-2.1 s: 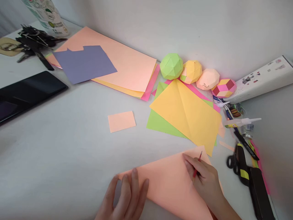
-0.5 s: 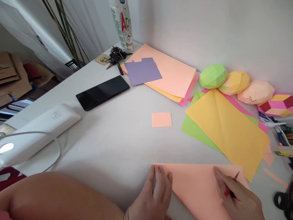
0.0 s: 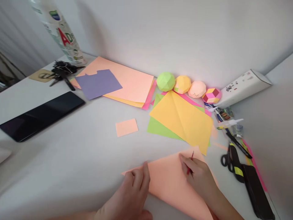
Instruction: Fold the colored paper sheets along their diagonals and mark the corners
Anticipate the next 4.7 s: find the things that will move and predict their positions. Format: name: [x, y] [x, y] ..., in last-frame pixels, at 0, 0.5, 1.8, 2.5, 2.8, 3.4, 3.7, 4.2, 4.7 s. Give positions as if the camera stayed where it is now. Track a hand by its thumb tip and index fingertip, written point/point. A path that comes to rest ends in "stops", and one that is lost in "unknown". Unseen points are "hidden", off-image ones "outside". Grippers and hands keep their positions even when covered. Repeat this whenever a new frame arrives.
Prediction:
large peach paper sheet: [170, 182] [173, 183] [177, 187] [171, 178] [173, 177] [172, 183] [177, 188] [172, 186] [170, 182]
thin red pen: [189, 168] [189, 168] [189, 163] [189, 163] [190, 164] [189, 163] [189, 162] [187, 162] [185, 160]
left hand: [154, 211]/[149, 169] [159, 214]/[157, 174] [157, 165]/[169, 163] [123, 171]/[126, 142] outside/[151, 178] outside/[149, 183] outside/[164, 195] outside outside
right hand: [193, 165]/[179, 160] [189, 162]/[181, 168] [186, 161]/[178, 163] [193, 162]/[179, 156] [191, 162]/[180, 155] [189, 161]/[178, 159] [186, 163]/[184, 173] [185, 167]/[185, 174] [185, 168]/[183, 172]

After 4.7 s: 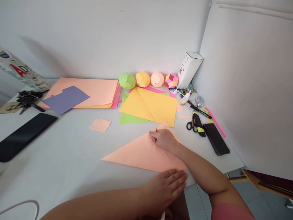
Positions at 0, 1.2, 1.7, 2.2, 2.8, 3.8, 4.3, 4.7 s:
large peach paper sheet: [146, 153] [152, 154] [155, 154] [156, 152] [154, 153] [155, 153] [156, 154] [149, 157]
thin red pen: [156, 134] [156, 134] [157, 134] [124, 168] [173, 193] [178, 198] [181, 200] [153, 154]
left hand: [175, 216]/[186, 184] [155, 204]/[148, 163] [120, 175]/[116, 155] [111, 173]/[115, 158] [115, 169]/[114, 159] [115, 169]/[104, 156] [152, 156]/[151, 140] [149, 157]/[149, 139]
right hand: [158, 140]/[155, 143] [160, 139]/[157, 141] [161, 140]/[157, 142] [117, 181]/[111, 161] [160, 207]/[161, 184] unknown

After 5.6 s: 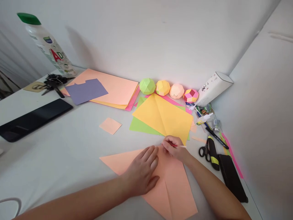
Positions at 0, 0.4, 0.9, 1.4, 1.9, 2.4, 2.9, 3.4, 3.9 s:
large peach paper sheet: [163, 177] [162, 169] [161, 169] [161, 169] [161, 169] [157, 168] [151, 161] [150, 163] [150, 164]
thin red pen: [174, 145] [173, 148] [172, 149] [172, 148] [172, 148] [180, 139] [175, 148] stops
left hand: [159, 176]/[158, 158] [160, 174]/[158, 157] [159, 175]/[158, 157] [159, 174]/[158, 157] [159, 174]/[158, 157] [155, 168]/[154, 154] [146, 164]/[148, 153] [148, 190]/[148, 152] [151, 196]/[151, 158]
right hand: [162, 140]/[163, 146] [161, 145]/[166, 149] [161, 145]/[165, 149] [160, 145]/[165, 149] [160, 145]/[165, 149] [170, 133]/[174, 138] [163, 144]/[167, 147] stops

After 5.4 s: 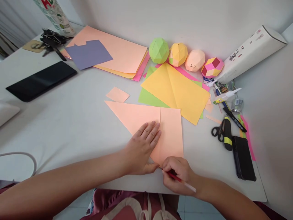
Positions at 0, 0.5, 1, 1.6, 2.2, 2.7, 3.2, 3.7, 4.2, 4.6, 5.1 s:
large peach paper sheet: [158, 131] [158, 132] [158, 132] [158, 132] [159, 133] [159, 135] [158, 136] [159, 136] [156, 136] [154, 137] [137, 146]
thin red pen: [177, 178] [177, 179] [177, 179] [177, 178] [188, 155] [190, 144] [190, 142] [191, 143] [179, 143] [175, 144] [166, 163]
right hand: [168, 171]/[169, 176] [167, 173]/[168, 177] [168, 172]/[169, 177] [167, 172]/[169, 177] [175, 147]/[175, 149] [180, 136]/[176, 137] [181, 136]/[177, 138] [182, 137]/[177, 138] [169, 140]/[167, 136] [164, 140]/[165, 139] [153, 166]/[148, 162]

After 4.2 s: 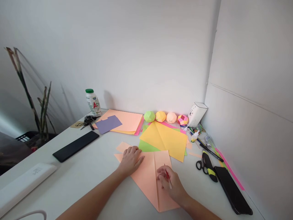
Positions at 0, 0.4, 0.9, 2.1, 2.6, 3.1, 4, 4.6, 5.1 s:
large peach paper sheet: [150, 176] [148, 176] [136, 184] [134, 188] [133, 188] [133, 187] [132, 185] [133, 185] [127, 194]
thin red pen: [168, 177] [164, 177] [159, 196] [161, 181] [160, 186] [158, 189] [159, 191] [158, 190] [155, 198]
small peach paper rectangle: [123, 147] [123, 147] [123, 147] [126, 147] [126, 147] [125, 147] [120, 148] [118, 145] [154, 159]
left hand: [143, 156]/[142, 154] [141, 152]/[142, 154] [133, 162]/[122, 173] [125, 152]/[123, 148] [123, 148]/[119, 146] [125, 151]/[126, 150] [117, 146]/[114, 143] [115, 144]/[112, 142] [150, 156]/[150, 158]
right hand: [160, 175]/[159, 173] [155, 175]/[157, 175] [149, 203]/[145, 199] [157, 175]/[151, 172] [158, 177]/[154, 184] [155, 183]/[151, 181] [154, 184]/[151, 182] [154, 184]/[151, 183] [151, 193]/[147, 192]

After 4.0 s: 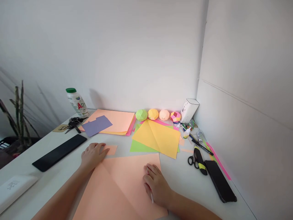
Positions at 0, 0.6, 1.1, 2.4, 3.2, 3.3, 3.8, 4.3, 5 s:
large peach paper sheet: [124, 186] [124, 187] [118, 196] [116, 178] [120, 174] stops
thin red pen: [151, 189] [150, 188] [147, 197] [158, 173] [165, 170] stops
small peach paper rectangle: [110, 150] [107, 148] [144, 159] [149, 155] [150, 153] stops
left hand: [107, 147]/[104, 145] [104, 146]/[101, 144] [141, 156]/[142, 158] [145, 177]/[152, 170] stops
right hand: [146, 183]/[143, 182] [147, 183]/[143, 182] [143, 193]/[139, 192] [157, 173]/[152, 173] [159, 167]/[155, 166] stops

